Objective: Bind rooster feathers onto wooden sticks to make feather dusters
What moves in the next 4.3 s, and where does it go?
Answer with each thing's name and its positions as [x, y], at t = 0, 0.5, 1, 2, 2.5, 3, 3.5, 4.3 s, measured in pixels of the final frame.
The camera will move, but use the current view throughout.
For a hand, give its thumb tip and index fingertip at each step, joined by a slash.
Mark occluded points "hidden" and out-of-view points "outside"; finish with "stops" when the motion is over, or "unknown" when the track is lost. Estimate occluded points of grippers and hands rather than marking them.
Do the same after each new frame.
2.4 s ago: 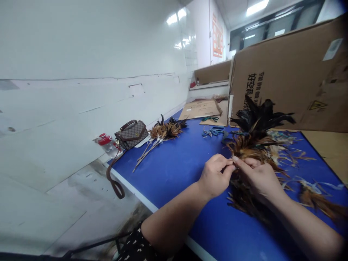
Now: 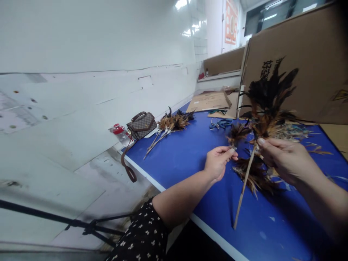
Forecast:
black and brown feather duster on a wooden stick: [262, 127] [249, 133] [248, 134] [248, 133] [273, 120] [277, 119] [281, 117] outside
small dark brown feather tuft: hidden hidden hidden hidden [245, 167] [236, 142] [238, 139] [276, 173]
left hand: [236, 149]/[232, 150] [245, 153]/[241, 158] [244, 151]/[240, 159] [239, 152]/[234, 158] [239, 174]/[242, 172] [236, 152]/[234, 157] [235, 152]/[235, 154] [262, 174]/[263, 175]

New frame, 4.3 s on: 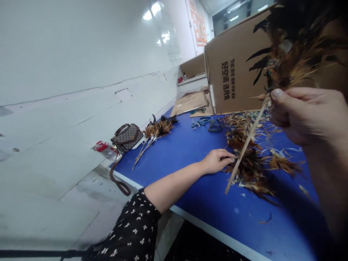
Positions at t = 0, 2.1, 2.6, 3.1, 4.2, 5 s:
black and brown feather duster on a wooden stick: [283, 73] hidden [268, 81] [254, 89] [249, 97] [244, 101]
small dark brown feather tuft: [244, 155] [232, 118] [242, 100] [243, 105] hidden hidden
left hand: [233, 159]/[235, 159] [226, 124]/[227, 122] [252, 115]/[247, 114] [258, 117]/[252, 119] [253, 116]/[245, 128] [252, 118]/[247, 129]

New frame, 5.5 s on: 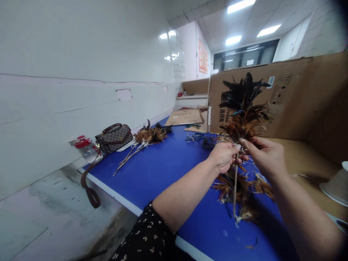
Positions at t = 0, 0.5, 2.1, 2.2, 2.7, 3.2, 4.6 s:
black and brown feather duster on a wooden stick: [240, 128] [243, 130] [233, 130] [229, 128] [219, 125] [233, 131] [242, 134]
single brown feather: hidden hidden hidden hidden [251, 143] [245, 149] [243, 144]
left hand: [245, 145]/[243, 150] [245, 146]/[242, 153] [234, 147]/[235, 151] [231, 145]/[232, 148] [225, 141]/[225, 143] [237, 148]/[236, 149] unknown

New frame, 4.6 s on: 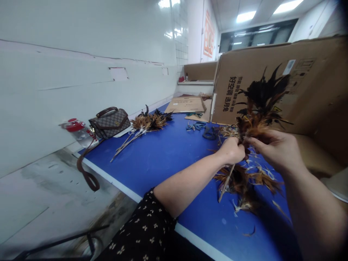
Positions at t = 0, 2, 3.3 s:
black and brown feather duster on a wooden stick: [252, 125] [242, 117] [234, 117]
right hand: [245, 138]/[247, 135] [250, 132]/[250, 134] [247, 153]/[252, 158]

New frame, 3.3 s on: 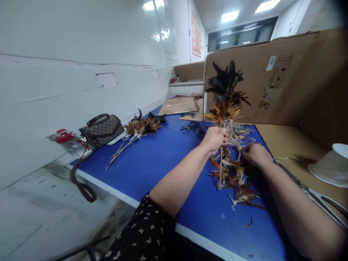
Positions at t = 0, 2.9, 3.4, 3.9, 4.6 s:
black and brown feather duster on a wooden stick: [224, 114] [242, 121] [237, 119] [248, 122] [260, 125]
right hand: [240, 148]/[245, 152] [233, 133]/[238, 139] [228, 134]/[242, 142] [238, 134]/[241, 136] [253, 136]/[258, 146]

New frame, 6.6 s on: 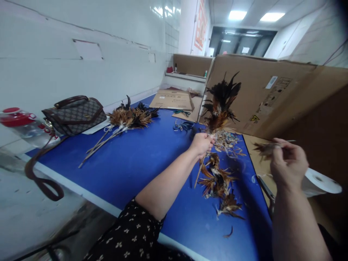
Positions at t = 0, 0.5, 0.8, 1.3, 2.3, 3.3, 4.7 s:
black and brown feather duster on a wooden stick: [216, 120] [236, 135] [243, 143] [245, 145] [245, 142] [248, 141] [230, 121]
small brown feather bunch: [268, 149] [236, 147] [233, 151] [236, 153] hidden hidden hidden
left hand: [216, 135]/[214, 141] [225, 149]/[224, 154] [230, 157]/[228, 161] [231, 162]/[229, 164] [233, 159]/[229, 164] [243, 153]/[235, 159] [230, 146]/[221, 145]
right hand: [278, 145]/[279, 144] [240, 151]/[235, 147] [235, 151]/[232, 150] [236, 154]/[231, 151] [236, 154]/[231, 147] [244, 150]/[245, 146] [260, 150]/[254, 147]

